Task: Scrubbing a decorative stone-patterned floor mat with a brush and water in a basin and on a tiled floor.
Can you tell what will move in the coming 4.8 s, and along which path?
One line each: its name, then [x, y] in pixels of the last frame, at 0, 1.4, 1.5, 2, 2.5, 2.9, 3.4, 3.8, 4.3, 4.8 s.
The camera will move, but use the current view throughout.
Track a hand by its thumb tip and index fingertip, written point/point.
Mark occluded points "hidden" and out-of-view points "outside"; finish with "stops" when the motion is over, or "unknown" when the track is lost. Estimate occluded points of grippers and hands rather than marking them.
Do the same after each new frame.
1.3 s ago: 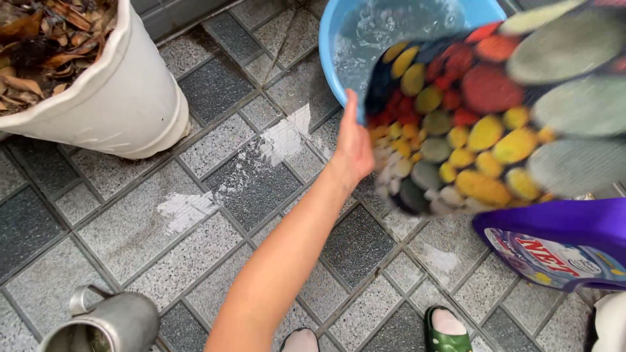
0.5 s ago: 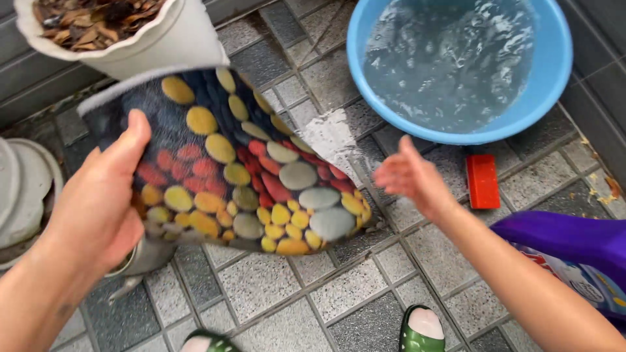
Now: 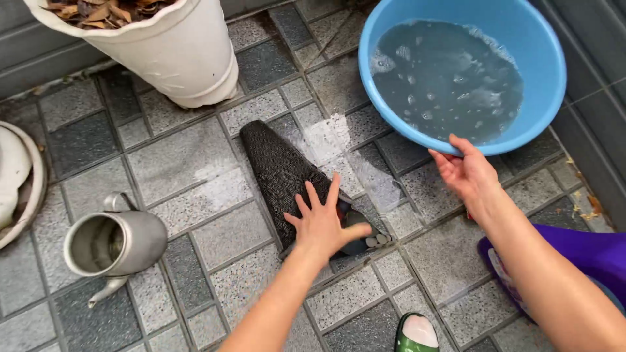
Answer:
stone-patterned floor mat: [298, 191] [268, 119] [267, 134] [236, 136] [262, 140] [296, 135] [319, 134] [317, 136] [320, 138] [314, 140]
blue plastic basin: [460, 68] [504, 72] [510, 72] [515, 70] [516, 71] [510, 66] [501, 53] [483, 43] [429, 15] [460, 10]
left hand: [358, 227]/[337, 173] [224, 78]/[197, 52] [221, 87]/[194, 57] [193, 99]/[163, 60] [226, 103]/[198, 72] [273, 97]/[246, 72] [299, 93]/[272, 66] [300, 95]/[272, 65] [303, 95]/[275, 66] [298, 97]/[273, 69]
right hand: [455, 135]/[449, 143] [597, 50]/[579, 59] [606, 48]/[587, 57] [612, 53]/[594, 64] [613, 40]/[592, 51] [600, 23]/[582, 37] [590, 4]/[575, 21] outside/[546, 0] outside outside

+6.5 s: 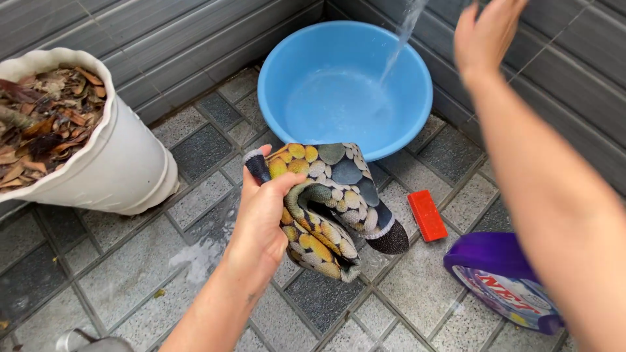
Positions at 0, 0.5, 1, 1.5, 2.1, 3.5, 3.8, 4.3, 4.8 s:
stone-patterned floor mat: [323, 205] [290, 212] [251, 209] [252, 212] [266, 216] [256, 218] [258, 222] [252, 228] [249, 228]
blue plastic basin: [344, 90] [349, 95] [351, 86] [287, 58] [356, 112] [367, 88] [363, 90] stops
left hand: [297, 174]/[270, 146] [264, 183]/[235, 155] [215, 184]/[184, 153] [216, 187]/[191, 157] [231, 187]/[205, 154] [231, 194]/[202, 157] [235, 195]/[207, 159] [229, 201]/[202, 166] [229, 201]/[203, 166]
right hand: [464, 31]/[497, 2] [418, 120]/[417, 121] [415, 126]/[411, 126] [347, 138]/[351, 141] [422, 146]/[420, 152] [415, 139]/[407, 139] [396, 127]/[431, 98] [302, 152]/[323, 147] [301, 152]/[323, 142]

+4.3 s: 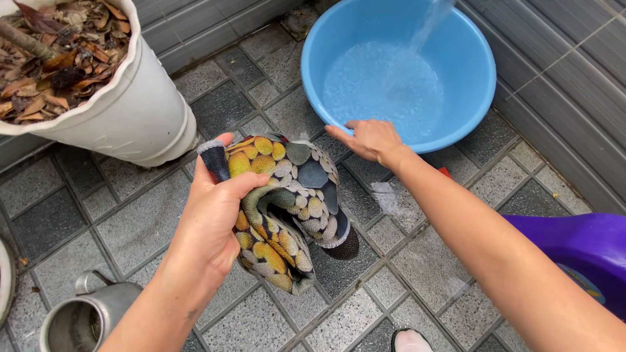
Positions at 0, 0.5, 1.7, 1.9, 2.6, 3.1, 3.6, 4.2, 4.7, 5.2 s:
stone-patterned floor mat: [282, 205] [280, 205] [283, 206] [282, 207] [285, 198] [279, 190] [274, 182] [266, 286] [297, 319] [297, 319]
blue plastic basin: [398, 72] [398, 74] [395, 77] [396, 77] [387, 97] stops
left hand: [262, 175]/[233, 135] [263, 175]/[233, 135] [266, 176]/[234, 135] [265, 176]/[235, 136] [266, 157]/[250, 127] unknown
right hand: [328, 131]/[347, 128] [327, 131]/[348, 123] [326, 133]/[350, 126] [326, 132]/[350, 126] [329, 131]/[340, 104] [319, 164]/[314, 127] [303, 174]/[285, 180] [318, 215]/[323, 210] [166, 316]/[146, 282] [216, 173]/[213, 154]

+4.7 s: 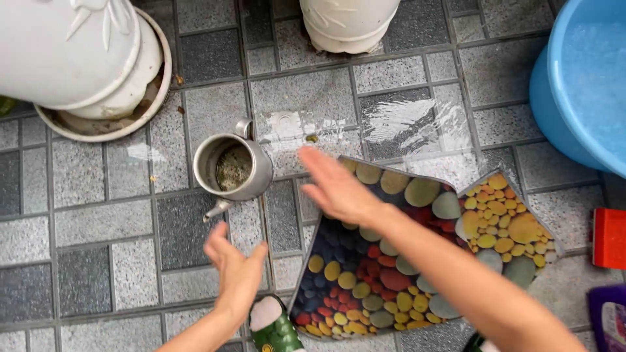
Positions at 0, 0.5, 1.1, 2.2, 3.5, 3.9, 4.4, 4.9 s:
stone-patterned floor mat: [401, 259] [401, 259] [401, 259] [411, 241] [409, 181] [400, 182] stops
metal pot with spout: [233, 168] [233, 168] [285, 125] outside stops
left hand: [264, 245]/[222, 226] [212, 199]/[182, 197] [283, 146]/[262, 131] [402, 189]/[406, 158] [304, 126]/[304, 121] [411, 175]/[405, 133] [435, 215]/[429, 170] [436, 216]/[428, 171]
right hand: [306, 189]/[302, 151] [384, 85]/[389, 64] [443, 81]/[473, 43] [609, 137]/outside [563, 142]/[558, 124] [468, 162]/[496, 117] [444, 205]/[455, 162] [462, 203]/[475, 163]

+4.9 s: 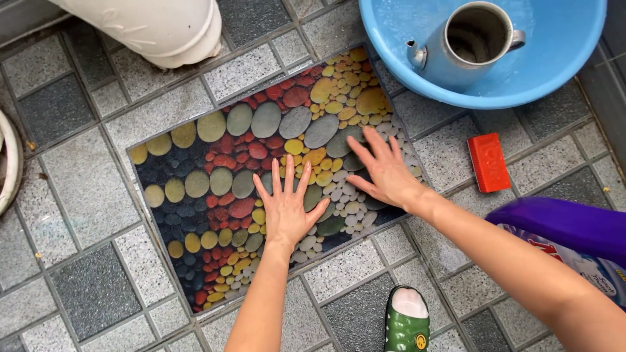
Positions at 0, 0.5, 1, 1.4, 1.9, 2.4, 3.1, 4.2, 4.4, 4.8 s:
red scrub brush: [488, 162] [496, 153] [369, 136] [120, 178] [236, 102] [189, 127] [91, 175] [199, 122] [317, 95] [111, 164]
left hand: [329, 201]/[308, 161] [330, 216]/[310, 179] [237, 189]/[211, 161] [219, 211]/[179, 198] [210, 206]/[170, 195] [223, 207]/[190, 186] [231, 210]/[182, 196] [225, 207]/[184, 189] [226, 207]/[185, 190] [230, 210]/[184, 189]
right hand: [348, 182]/[348, 140] [479, 170]/[523, 147] [382, 152]/[393, 107] [171, 198]/[144, 164] [276, 122]/[261, 85] [245, 148]/[220, 121] [152, 197]/[118, 169] [254, 142]/[229, 111] [331, 111]/[333, 72] [167, 190]/[135, 160]

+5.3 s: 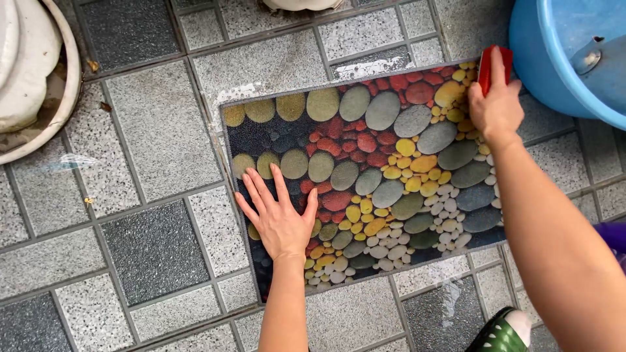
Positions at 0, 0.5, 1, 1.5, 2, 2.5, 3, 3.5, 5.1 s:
metal pot with spout: [604, 64] [604, 64] [604, 64] [604, 64] [604, 64] [604, 64] [604, 64] [604, 64] [582, 194]
red scrub brush: [495, 71] [263, 130] [494, 73] [275, 140] [492, 115] [350, 148] [538, 159] [579, 229] [579, 229]
left hand: [314, 189]/[271, 163] [307, 201]/[273, 167] [314, 188]/[272, 162] [301, 198]/[267, 165] [312, 188]/[270, 162] [290, 191]/[265, 165] [292, 191]/[268, 167] [288, 192]/[266, 167] [387, 126]/[402, 139]
right hand: [472, 87]/[494, 45] [274, 157]/[259, 116] [472, 90]/[500, 49] [273, 171]/[261, 131] [470, 133]/[496, 95] [349, 179]/[340, 144] [523, 184]/[540, 143] outside [558, 190]/[574, 169]

